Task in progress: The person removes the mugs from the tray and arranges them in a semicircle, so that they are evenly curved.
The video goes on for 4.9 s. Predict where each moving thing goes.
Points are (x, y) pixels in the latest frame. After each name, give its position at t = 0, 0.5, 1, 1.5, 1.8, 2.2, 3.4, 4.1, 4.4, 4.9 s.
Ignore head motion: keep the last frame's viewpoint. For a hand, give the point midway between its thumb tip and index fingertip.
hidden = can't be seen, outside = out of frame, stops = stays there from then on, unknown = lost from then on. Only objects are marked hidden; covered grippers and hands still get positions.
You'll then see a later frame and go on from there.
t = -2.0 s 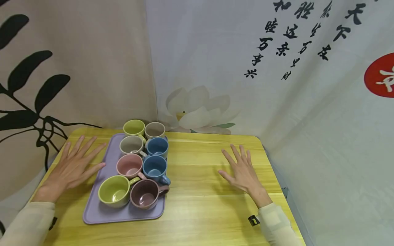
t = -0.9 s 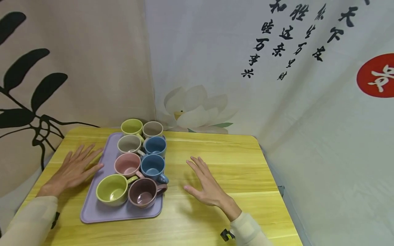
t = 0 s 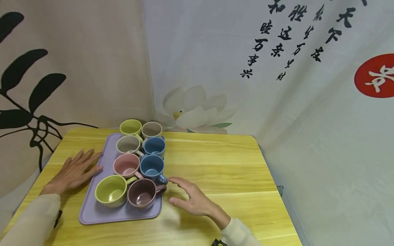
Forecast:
dark mauve mug: (142, 195) (142, 195) (143, 195) (144, 195) (144, 195) (146, 197) (177, 196) (203, 178) (209, 173) (225, 166)
right hand: (165, 188) (160, 192) (157, 194) (157, 197) (159, 200) (159, 202) (189, 203) (211, 189) (215, 185) (226, 180)

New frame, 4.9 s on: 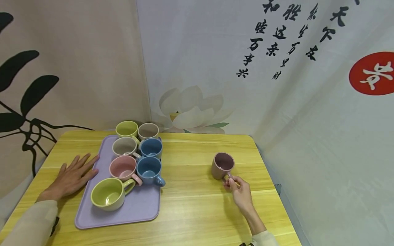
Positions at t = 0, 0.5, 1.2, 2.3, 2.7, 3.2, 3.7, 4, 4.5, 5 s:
dark mauve mug: (222, 166) (241, 166) (262, 171) (267, 176) stops
right hand: (224, 180) (236, 180) (248, 181) (252, 182) (253, 183) (256, 185) (233, 177) (211, 175) (184, 176) (167, 178)

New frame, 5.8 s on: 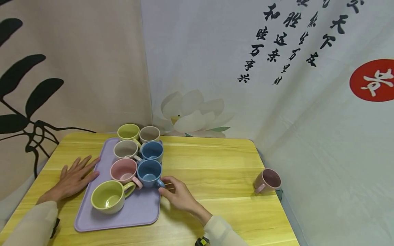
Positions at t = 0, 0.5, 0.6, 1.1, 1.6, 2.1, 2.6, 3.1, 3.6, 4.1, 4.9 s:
blue mug: (150, 173) (149, 173) (149, 173) (150, 173) (152, 176) (159, 175) (176, 168) (191, 162) (204, 160) (221, 160) (239, 160)
right hand: (156, 184) (154, 187) (154, 188) (155, 188) (158, 191) (165, 191) (178, 184) (190, 179) (200, 177) (214, 174) (228, 171)

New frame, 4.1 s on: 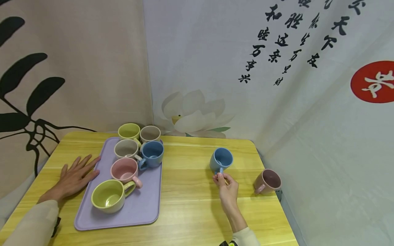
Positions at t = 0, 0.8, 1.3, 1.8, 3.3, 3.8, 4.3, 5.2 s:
blue mug: (222, 160) (239, 160) (246, 160) (253, 162) (256, 163) stops
right hand: (214, 174) (229, 171) (235, 170) (240, 170) stops

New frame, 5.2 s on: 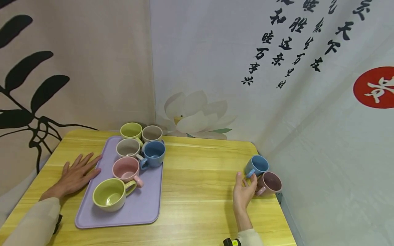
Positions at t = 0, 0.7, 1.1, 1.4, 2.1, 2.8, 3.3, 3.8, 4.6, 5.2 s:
right hand: (243, 173) (224, 170) (203, 169) (186, 172) (160, 175) (144, 171) (139, 168) (139, 167) (141, 169) (146, 169)

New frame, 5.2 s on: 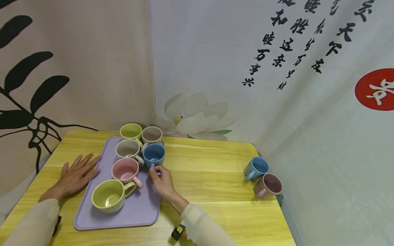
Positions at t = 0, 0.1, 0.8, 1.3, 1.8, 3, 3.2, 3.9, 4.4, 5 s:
blue mug: (154, 156) (154, 156) (155, 156) (162, 155) (178, 154) (224, 154) (230, 154) (238, 153) (241, 154) (241, 155)
right hand: (146, 170) (147, 171) (152, 172) (159, 171) (174, 170) (216, 165) (221, 164) (229, 161) stops

